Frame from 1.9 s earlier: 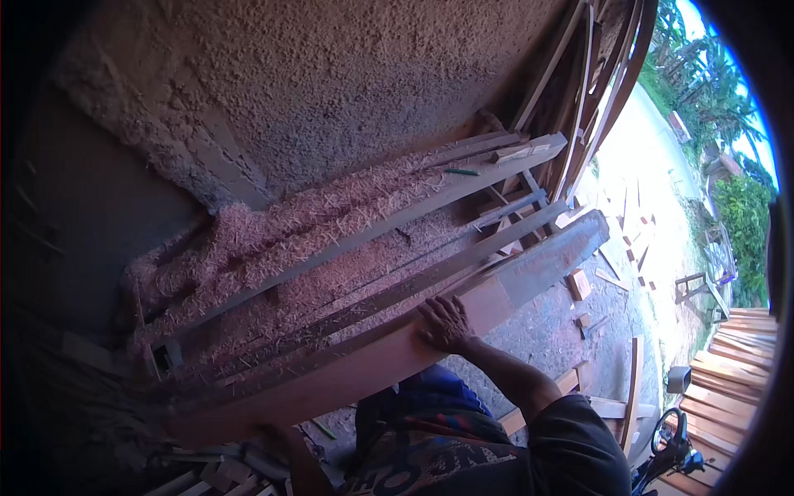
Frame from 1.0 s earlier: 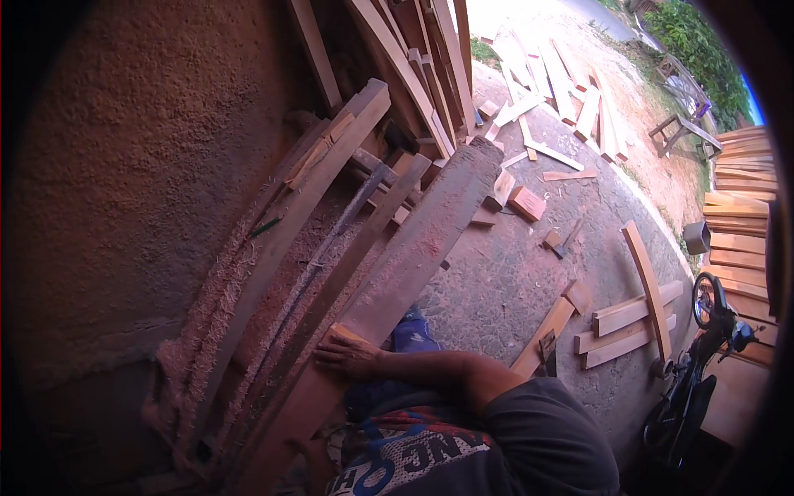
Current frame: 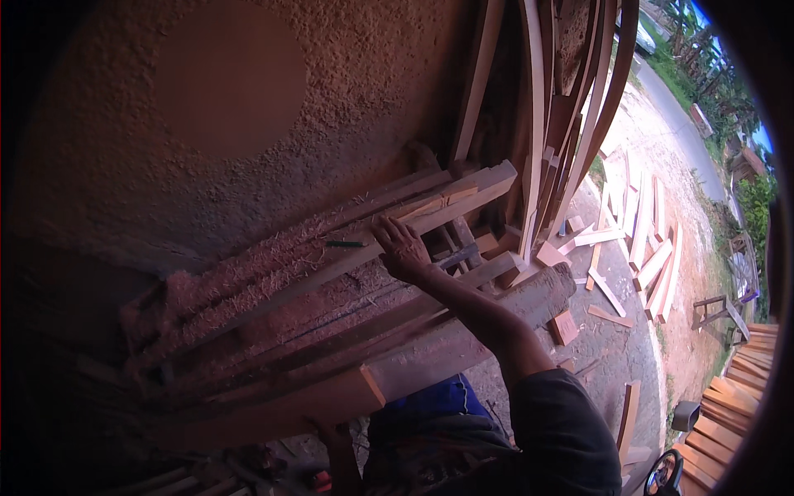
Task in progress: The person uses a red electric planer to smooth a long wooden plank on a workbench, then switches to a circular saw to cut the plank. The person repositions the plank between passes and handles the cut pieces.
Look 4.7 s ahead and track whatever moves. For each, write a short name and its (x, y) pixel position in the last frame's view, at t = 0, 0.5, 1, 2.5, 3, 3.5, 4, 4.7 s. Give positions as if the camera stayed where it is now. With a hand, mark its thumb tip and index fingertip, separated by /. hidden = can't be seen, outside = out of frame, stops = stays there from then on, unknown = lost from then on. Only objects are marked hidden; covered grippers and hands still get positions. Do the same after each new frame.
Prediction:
long reddish wooden plank: (279, 415) (269, 414) (271, 406) (270, 419) (269, 427) (266, 429) (262, 427) (255, 424)
short wooden stick: (434, 205) (434, 205) (434, 205) (438, 201) (378, 303) (354, 348) (339, 363) (336, 361)
left hand: (344, 415)/(305, 411) (334, 413)/(322, 398) (301, 393)/(310, 390) (374, 399)/(351, 367) (362, 411)/(344, 377) (363, 418)/(342, 381) (367, 415)/(331, 424) (349, 393)/(352, 392)
right hand: (383, 257)/(373, 227) (382, 294)/(378, 262) (447, 402)/(442, 386) (468, 191)/(454, 178) (412, 287)/(390, 274) (370, 346)/(361, 353) (361, 350)/(340, 344) (356, 372)/(355, 363)

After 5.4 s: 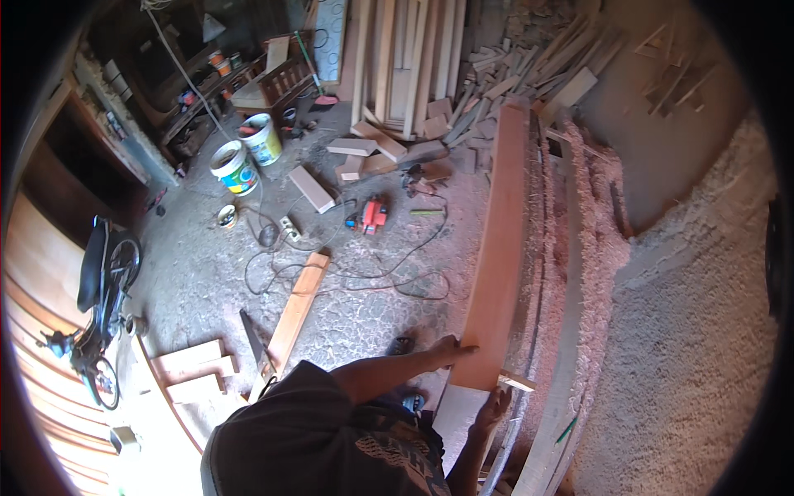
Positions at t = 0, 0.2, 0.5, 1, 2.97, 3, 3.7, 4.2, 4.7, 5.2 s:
long reddish wooden plank: (502, 248) (503, 252) (505, 232) stops
circular saw: (422, 177) (422, 177) (422, 177) (422, 177) (420, 151) (418, 149) (456, 187) (521, 333) (518, 347) (522, 334)
left hand: (473, 350)/(460, 358) (481, 357)/(464, 360) (459, 340)/(454, 355) (304, 283)/(303, 291) (357, 240)/(348, 237) (362, 230)/(349, 222) (407, 238)/(409, 208) (480, 342)/(496, 333) (475, 327)/(485, 329) (514, 305)/(525, 284)
right hand: (495, 390)/(506, 387) (505, 406)/(519, 404) (504, 339)/(519, 329) (398, 271)/(408, 271) (424, 168)/(430, 164) (420, 168)/(426, 162) (405, 217)/(423, 183) (448, 330)/(471, 300) (451, 346)/(471, 322) (432, 343)/(459, 331)

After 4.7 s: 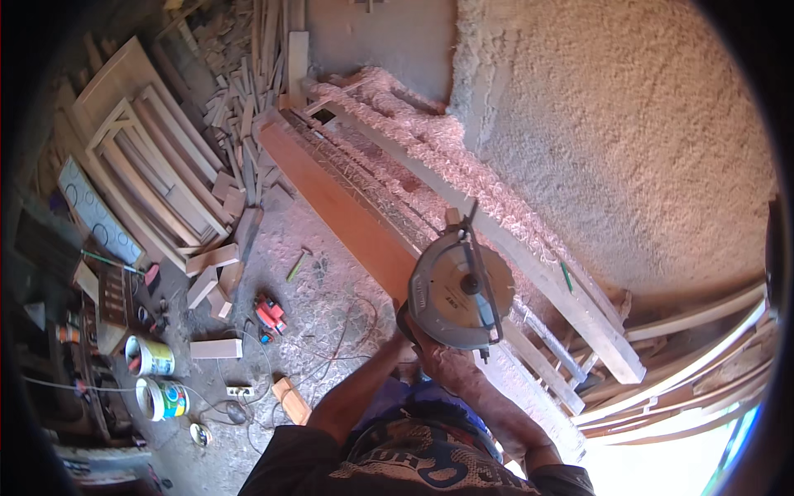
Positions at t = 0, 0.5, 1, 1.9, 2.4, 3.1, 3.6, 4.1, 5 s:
circular saw: (459, 288) (453, 289) (456, 295) (458, 301) (458, 304) (463, 297) (452, 298) stops
left hand: (415, 306)/(422, 296) (420, 274)/(407, 248) (426, 273)/(415, 249) (416, 268)/(404, 245) (415, 264)/(411, 241) (414, 265)/(409, 244) (416, 265)/(409, 242) (420, 263)/(413, 241) (427, 273)/(414, 251)
right hand: (419, 349)/(408, 320) (405, 371)/(409, 340) (490, 354)/(466, 362) (468, 361)/(479, 356) (481, 354)/(464, 346) (489, 357)/(471, 352) (535, 333)/(532, 308) (572, 306)/(577, 285) (480, 359)/(472, 366)

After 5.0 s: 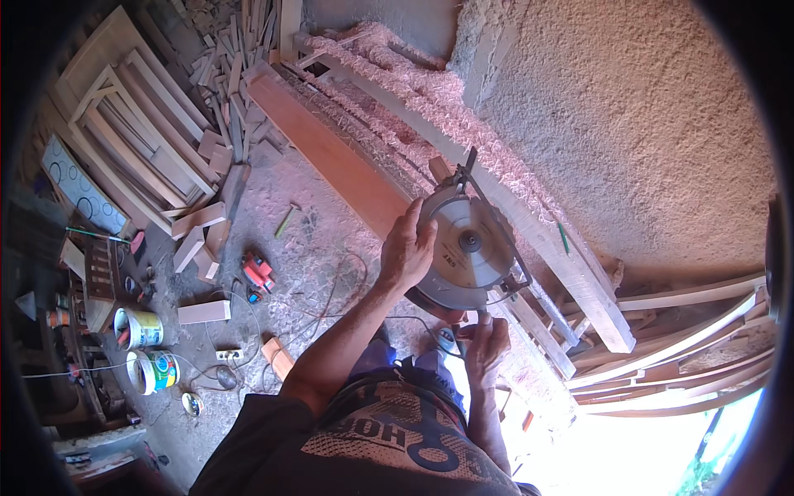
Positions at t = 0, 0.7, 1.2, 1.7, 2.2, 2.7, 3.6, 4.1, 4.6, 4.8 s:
circular saw: (464, 246) (464, 245) (466, 247) (479, 243) (545, 296) (543, 326) (498, 335) (497, 334) stops
left hand: (433, 223)/(419, 201) (436, 223)/(421, 198) (435, 223)/(420, 199) (459, 223)/(455, 204) (459, 170)/(455, 160) (454, 347)/(458, 343) (411, 308)/(429, 269) stops
right hand: (486, 314)/(476, 322) (496, 313)/(475, 322) (500, 315)/(466, 320) (433, 296)/(428, 269) (554, 341)/(566, 301) (556, 378)/(559, 353) (513, 367)/(512, 337) (505, 365)/(505, 347) stops

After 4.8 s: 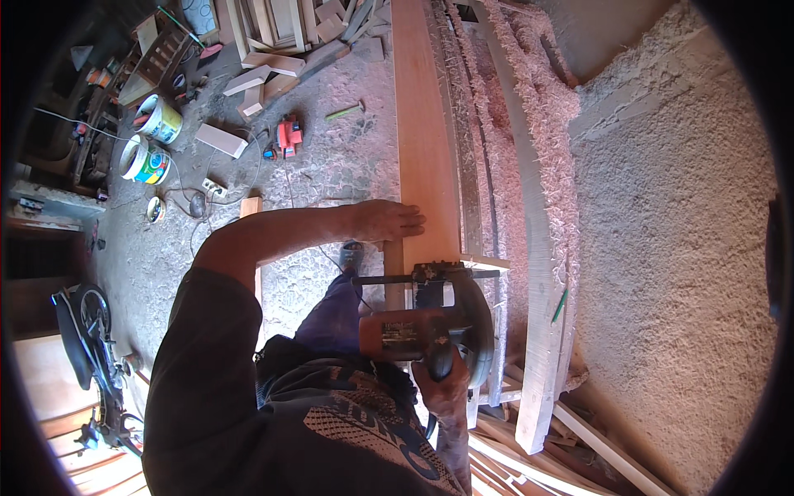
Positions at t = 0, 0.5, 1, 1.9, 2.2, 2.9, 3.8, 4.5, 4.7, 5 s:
circular saw: (432, 324) (430, 305) (429, 283) (431, 235) (430, 226) (431, 202) (428, 159) (424, 136) (424, 128) (423, 112)
left hand: (376, 247)/(421, 226) (391, 221)/(417, 208) (388, 209)/(417, 193) (373, 240)/(373, 256) (372, 225)/(368, 241) (357, 179)/(359, 195) (364, 143)/(362, 168) (367, 119)/(366, 144) (367, 116)/(363, 142) (372, 107)/(366, 134)
right hand: (415, 363)/(431, 348) (416, 343)/(428, 325) (415, 318)/(427, 299) (411, 261)/(424, 245) (409, 241)/(421, 225) (388, 202)/(416, 171) (399, 153)/(415, 132) (398, 128)/(409, 112) (402, 121)/(413, 105) (403, 112)/(410, 103)

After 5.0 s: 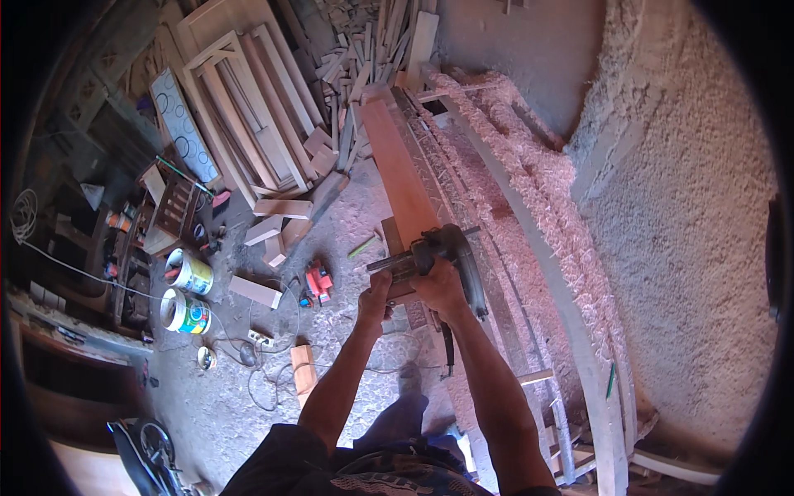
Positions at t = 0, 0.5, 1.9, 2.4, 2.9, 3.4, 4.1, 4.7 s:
circular saw: (434, 264) (432, 244) (422, 211) (416, 201) (412, 190) (407, 178) stops
left hand: (387, 272)/(390, 294) (388, 255)/(391, 280) (385, 219)/(387, 244) (382, 211)/(384, 236) (377, 200)/(382, 225) (374, 190)/(378, 213) (354, 178)/(361, 197) (347, 173)/(353, 188)
right hand: (416, 278)/(420, 262) (413, 258)/(417, 251) (409, 222)/(411, 218) (403, 209)/(404, 206) (398, 196)/(399, 196) (394, 188)/(397, 186) (377, 170)/(384, 158) (371, 164)/(377, 150)

